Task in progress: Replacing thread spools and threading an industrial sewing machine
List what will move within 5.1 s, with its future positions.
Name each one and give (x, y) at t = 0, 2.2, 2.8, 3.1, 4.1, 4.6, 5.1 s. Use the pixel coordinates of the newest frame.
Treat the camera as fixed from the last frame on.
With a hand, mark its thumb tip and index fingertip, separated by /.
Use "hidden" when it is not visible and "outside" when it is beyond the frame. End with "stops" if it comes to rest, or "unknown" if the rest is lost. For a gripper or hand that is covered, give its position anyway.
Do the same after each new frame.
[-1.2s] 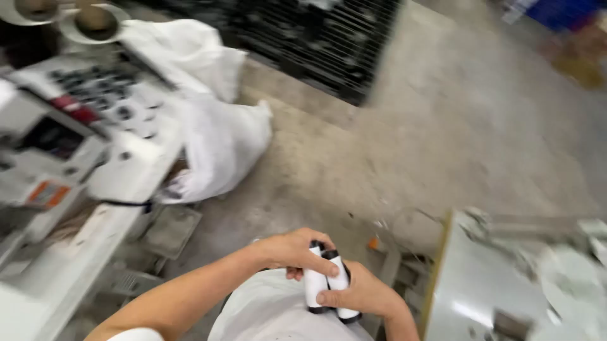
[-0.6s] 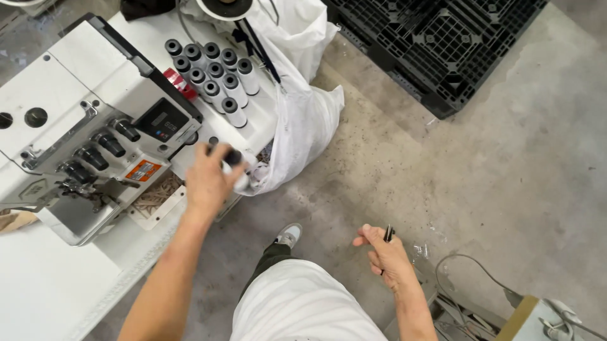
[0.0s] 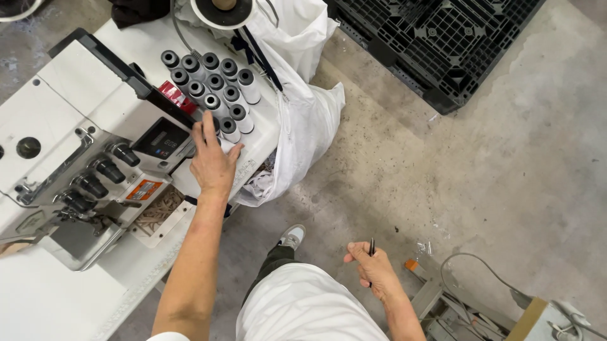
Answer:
black thread snips: (372, 250) hidden hidden hidden (576, 182) (536, 178) (543, 225)
white thread spool: hidden (471, 250) (477, 256) (480, 259) (497, 101) (487, 105) (487, 105)
white thread spool: hidden (467, 268) (485, 279) (490, 286) (556, 163) (524, 163) (526, 163)
left hand: (242, 144)/(207, 113) (306, 233)/(302, 221) (497, 259)/(488, 244) (476, 264)/(491, 254) (510, 114)/(531, 89) (562, 144)/outside (508, 294)/(510, 268)
right hand: (351, 244)/(349, 253) (440, 296)/(435, 292) (479, 270)/(495, 273) (487, 282)/(502, 286) (555, 155)/(575, 161) (518, 159)/(530, 161) (527, 282)/(558, 274)

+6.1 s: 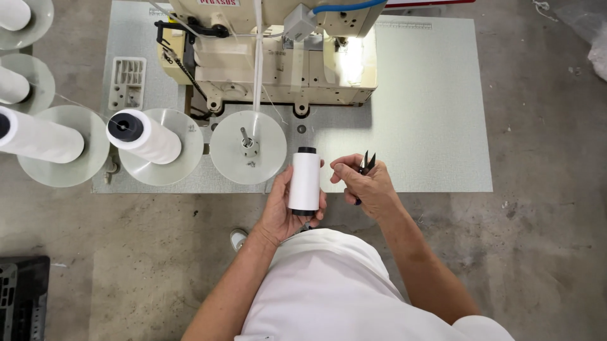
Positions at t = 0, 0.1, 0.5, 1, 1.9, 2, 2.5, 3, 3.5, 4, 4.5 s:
black thread snips: (365, 169) (366, 169) (355, 183) (357, 178) (375, 166) (382, 167) (349, 146) (299, 171) (344, 166) (341, 187) (356, 198)
white thread spool: (304, 182) (306, 179) (310, 176) (313, 172) (310, 180) (304, 188) (252, 192) (244, 199) (240, 193) (241, 133) (248, 144)
left hand: (286, 161)/(324, 184) (292, 170)/(321, 178) (305, 170)/(305, 164) (317, 180)/(298, 147) (329, 209)/(313, 171) (324, 216)/(311, 168) (274, 211)/(261, 165) (270, 224)/(263, 167) (258, 207)/(250, 170) (260, 146)/(245, 115) (262, 205)/(278, 200)
right hand: (335, 165)/(334, 164) (335, 166)/(334, 164) (335, 191)/(328, 176) (331, 174)/(327, 167) (348, 177)/(345, 177) (356, 181)/(353, 179) (320, 151)/(318, 152) (264, 185)/(264, 185) (306, 182)/(336, 196) (300, 198)/(292, 198) (304, 211)/(297, 209)

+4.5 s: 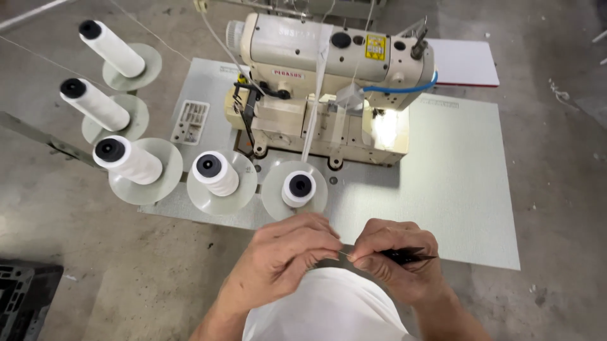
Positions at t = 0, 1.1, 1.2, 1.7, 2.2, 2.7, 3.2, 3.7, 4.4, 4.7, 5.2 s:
black thread snips: (406, 255) (447, 194) (547, 188) (427, 176) (406, 182) (444, 151) (498, 108) (521, 161) outside outside outside
white thread strand: (345, 253) (369, 183) (372, 187) (377, 158) (380, 112) (418, 106) (404, 104) (409, 119) (456, 129) (530, 98) (524, 97)
left hand: (329, 249)/(342, 246) (310, 163)/(356, 175) (314, 161)/(360, 174) (351, 141)/(385, 157) (377, 115)/(413, 102) (314, 139)/(395, 112) (384, 137)/(395, 106) (392, 106)/(392, 129) (385, 94)/(411, 102) (384, 92)/(427, 45) (348, 114)/(444, 98)
right hand: (358, 260)/(352, 257) (427, 190)/(411, 166) (516, 156)/(491, 128) (381, 168)/(363, 165) (368, 145)/(373, 125) (416, 150)/(395, 170) (420, 90)/(401, 119) (406, 146)/(439, 117) (525, 162)/(500, 177) outside (605, 127)/outside

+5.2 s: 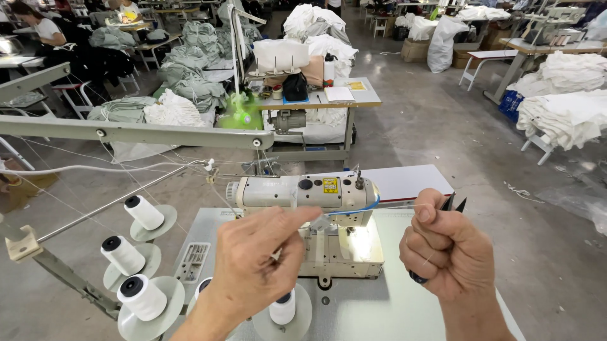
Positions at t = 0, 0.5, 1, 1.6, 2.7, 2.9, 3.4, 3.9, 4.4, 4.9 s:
black thread snips: (451, 208) (467, 227) (421, 223) (334, 224) (254, 290) (238, 303) (262, 315) (253, 313) (242, 314) (246, 316)
white thread spool: (205, 289) (205, 289) (205, 289) (205, 289) (205, 289) (205, 289) (212, 296) (156, 272) (129, 324) (189, 310)
white thread strand: (365, 210) (368, 223) (313, 215) (328, 219) hidden hidden hidden hidden hidden hidden
left hand: (282, 230)/(316, 217) (315, 219)/(319, 215) (302, 219)/(308, 218) (317, 217)/(321, 219) (217, 258)/(197, 236) (206, 303)/(224, 310) (221, 317)/(204, 273) (177, 283)/(182, 262) (126, 302)/(165, 308) (174, 284)/(223, 277)
right hand: (426, 219)/(428, 219) (434, 244)/(440, 247) (421, 225)/(374, 194) (329, 238)/(311, 222) (386, 323)/(398, 324) (213, 312)/(209, 258) (237, 308)/(230, 316) (220, 308)/(217, 304) (206, 315)/(207, 312) (209, 340)/(211, 340)

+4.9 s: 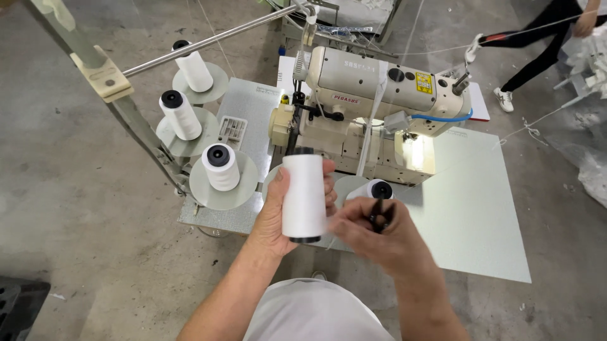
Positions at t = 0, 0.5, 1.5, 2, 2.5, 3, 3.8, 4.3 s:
black thread snips: (379, 215) (396, 224) (365, 248) (387, 241) (388, 235) (346, 217) (394, 265) (419, 293)
white thread spool: (304, 196) (314, 178) (311, 184) (311, 186) (291, 179) (300, 179) stops
white thread strand: hidden hidden hidden (338, 226) (334, 231) (346, 247) (367, 274) (360, 248)
left hand: (284, 166)/(328, 166) (292, 173)/(309, 150) (293, 175)/(326, 163) (304, 183)/(309, 154) (308, 180)/(274, 150) (313, 193)/(296, 157) (365, 274)/(373, 279) (331, 214)/(357, 228)
right hand: (335, 231)/(333, 229) (354, 220)/(350, 216) (326, 232)/(328, 212) (344, 232)/(346, 237) (348, 242)/(353, 244) (317, 228)/(320, 231) (376, 256)/(358, 258) (406, 287)/(390, 284)

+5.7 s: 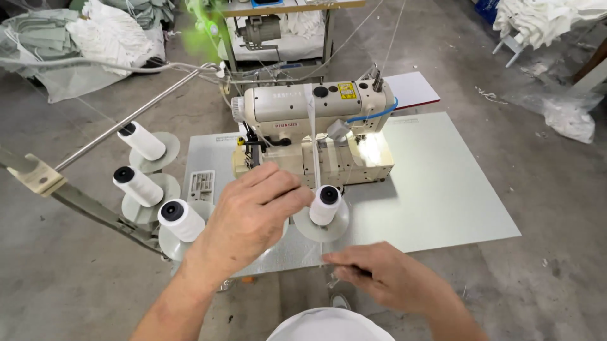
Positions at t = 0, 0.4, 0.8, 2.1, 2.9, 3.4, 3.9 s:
black thread snips: (360, 272) (374, 207) (389, 173) (358, 87) (366, 133) (549, 112) (541, 135)
white thread strand: hidden (326, 192) (309, 153) (288, 103) (283, 123) (368, 106) (368, 114)
left hand: (284, 183)/(304, 198) (300, 186)/(313, 195) (275, 161)/(291, 166) (270, 120)/(282, 108) (257, 110)/(270, 123) (252, 102)/(268, 81) (264, 92)/(273, 99)
right hand: (353, 268)/(327, 253) (341, 209)/(314, 177) (332, 156)/(327, 149) (295, 92)/(295, 107) (303, 144)/(297, 142) (488, 138)/(475, 135) (474, 154)/(478, 159)

